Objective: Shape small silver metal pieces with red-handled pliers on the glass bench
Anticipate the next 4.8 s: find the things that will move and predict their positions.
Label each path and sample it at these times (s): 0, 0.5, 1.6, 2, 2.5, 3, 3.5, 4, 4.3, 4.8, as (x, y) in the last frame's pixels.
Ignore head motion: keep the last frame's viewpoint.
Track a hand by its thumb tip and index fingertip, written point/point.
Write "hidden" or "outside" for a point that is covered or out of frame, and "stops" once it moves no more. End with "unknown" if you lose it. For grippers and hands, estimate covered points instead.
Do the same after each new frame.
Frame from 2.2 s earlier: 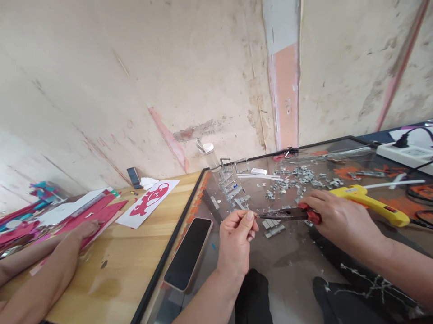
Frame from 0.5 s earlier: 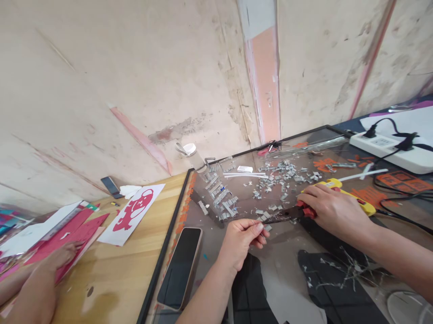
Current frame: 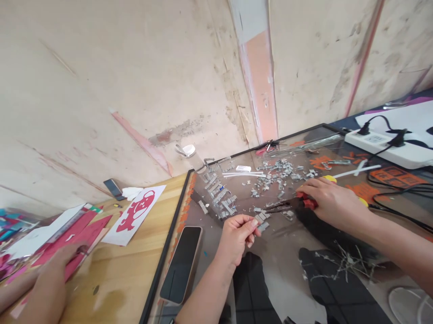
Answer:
red-handled needle-nose pliers: (296, 202) (298, 208) (302, 205) (301, 210) (300, 212) (292, 219) (293, 207) (296, 204) (293, 212) (289, 215)
small silver metal wire piece: (259, 221) (263, 224) (267, 233) (274, 243) (277, 249) (271, 242) (262, 227) (265, 227) (264, 228) (261, 226)
left hand: (259, 220)/(258, 227) (264, 225)/(263, 230) (265, 234)/(264, 236) (271, 244)/(271, 246) (274, 251)/(274, 252) (268, 245)/(266, 244) (261, 228)/(258, 229) (263, 228)/(262, 231) (263, 230)/(263, 233) (262, 231)/(260, 229)
right hand: (313, 199)/(298, 196) (315, 200)/(300, 196) (314, 191)/(296, 180) (311, 194)/(290, 187) (311, 198)/(288, 193) (301, 212)/(282, 209) (307, 201)/(291, 195) (310, 200)/(290, 191) (308, 209)/(285, 203) (303, 215)/(288, 215)

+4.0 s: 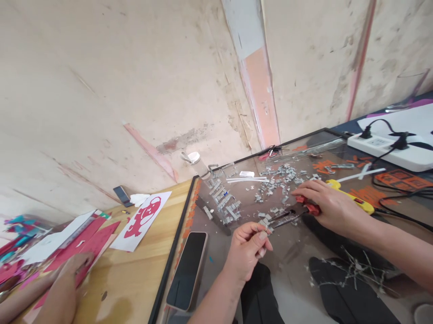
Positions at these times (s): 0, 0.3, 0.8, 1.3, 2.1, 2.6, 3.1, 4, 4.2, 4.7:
red-handled needle-nose pliers: (300, 209) (297, 217) (293, 219) (299, 205) (310, 210) (310, 212) (310, 212) (304, 204) (306, 202) (307, 212)
small silver metal wire piece: (269, 230) (268, 232) (265, 230) (267, 230) (278, 243) (280, 247) (279, 244) (267, 233) (266, 234) (274, 243)
left hand: (266, 232)/(266, 235) (267, 234)/(267, 237) (266, 234)/(263, 233) (264, 232)/(264, 233) (273, 249)/(277, 247) (275, 253)/(279, 250) (276, 248)/(278, 250) (265, 233)/(268, 236) (264, 236)/(265, 239) (271, 248)/(274, 247)
right hand: (314, 204)/(293, 196) (312, 213)/(289, 207) (307, 219)/(292, 220) (313, 202)/(294, 193) (316, 194)/(303, 184) (316, 195)/(303, 187) (317, 194)/(304, 189) (320, 199)/(305, 198) (321, 191)/(303, 185) (314, 197)/(300, 187)

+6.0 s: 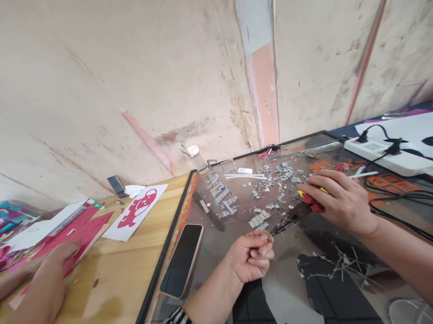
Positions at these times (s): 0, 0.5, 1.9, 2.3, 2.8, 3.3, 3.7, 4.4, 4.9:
left hand: (267, 242)/(270, 240) (264, 232)/(266, 237) (268, 242)/(269, 244) stops
right hand: (313, 192)/(298, 188) (307, 197)/(295, 197) (312, 196)/(297, 187) (312, 194)/(296, 187) (313, 194)/(295, 187) (312, 194)/(295, 187) (311, 195)/(296, 191) (313, 194)/(297, 184) (310, 194)/(297, 186)

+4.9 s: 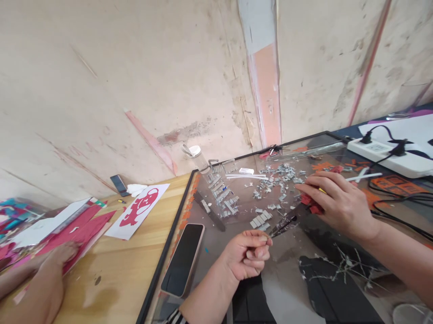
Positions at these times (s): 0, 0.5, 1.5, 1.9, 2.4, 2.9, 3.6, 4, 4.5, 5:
small silver metal wire piece: (270, 237) (270, 237) (271, 238) (271, 237) (265, 230) (248, 219) (267, 235) (268, 236) (265, 231) (256, 228)
left hand: (266, 243)/(271, 244) (264, 243)/(270, 242) (265, 244)/(271, 245) (265, 245)/(271, 244) (263, 235)/(264, 236) (247, 222)/(251, 225) (266, 236)/(266, 241) (267, 236)/(268, 241) (262, 233)/(267, 240) (255, 228)/(260, 233)
right hand: (312, 195)/(299, 186) (312, 195)/(299, 187) (316, 193)/(300, 188) (315, 193)/(300, 188) (311, 193)/(300, 190) (311, 202)/(300, 203) (313, 196)/(297, 187) (311, 196)/(298, 190) (312, 197)/(299, 195) (313, 207)/(298, 210)

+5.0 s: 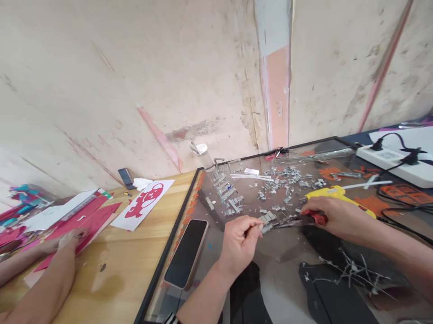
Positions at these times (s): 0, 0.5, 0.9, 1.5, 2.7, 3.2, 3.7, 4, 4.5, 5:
red-handled needle-nose pliers: (306, 219) (309, 211) (308, 212) (308, 214) (303, 219) (301, 219) (299, 219) (298, 217) (297, 218) (306, 204)
small silver metal wire piece: (262, 226) (270, 232) (273, 234) (274, 236) (262, 221) (257, 216) (255, 214) (251, 212) (258, 220) (260, 221)
left hand: (261, 226)/(266, 231) (268, 232)/(269, 238) (271, 236)/(272, 240) (271, 239)/(272, 242) (260, 223)/(264, 230) (265, 225)/(262, 212) (255, 216)/(255, 217) (251, 214)/(255, 213) (256, 220)/(258, 215) (261, 225)/(262, 220)
right hand: (320, 210)/(304, 212) (326, 197)/(308, 188) (324, 198)/(307, 189) (322, 199)/(306, 190) (318, 214)/(310, 216) unknown

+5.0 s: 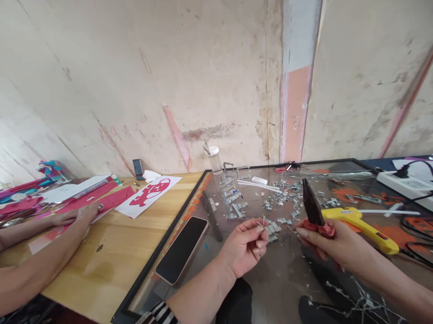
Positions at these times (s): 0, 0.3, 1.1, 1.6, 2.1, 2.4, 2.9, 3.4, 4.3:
red-handled needle-nose pliers: (315, 217) (305, 229) (301, 231) (300, 228) (322, 222) (317, 220) (317, 225) stops
small silver metal wire piece: (264, 225) (278, 239) (282, 243) (283, 244) (273, 240) (273, 238) (279, 248) (279, 253) (278, 249)
left hand: (264, 229)/(265, 224) (276, 239)/(276, 235) (277, 246)/(281, 249) (282, 240)/(281, 240) (270, 232)/(268, 234) (271, 236)/(273, 237) (279, 243)/(277, 247) (279, 245)/(275, 248) (277, 241)/(274, 247)
right hand: (296, 228)/(296, 231) (285, 246)/(290, 253) (286, 249)/(294, 256) (285, 246)/(291, 255) (328, 225)/(313, 214) (343, 218)/(322, 203) (337, 215)/(318, 198) (332, 216)/(316, 204) (331, 215)/(318, 207)

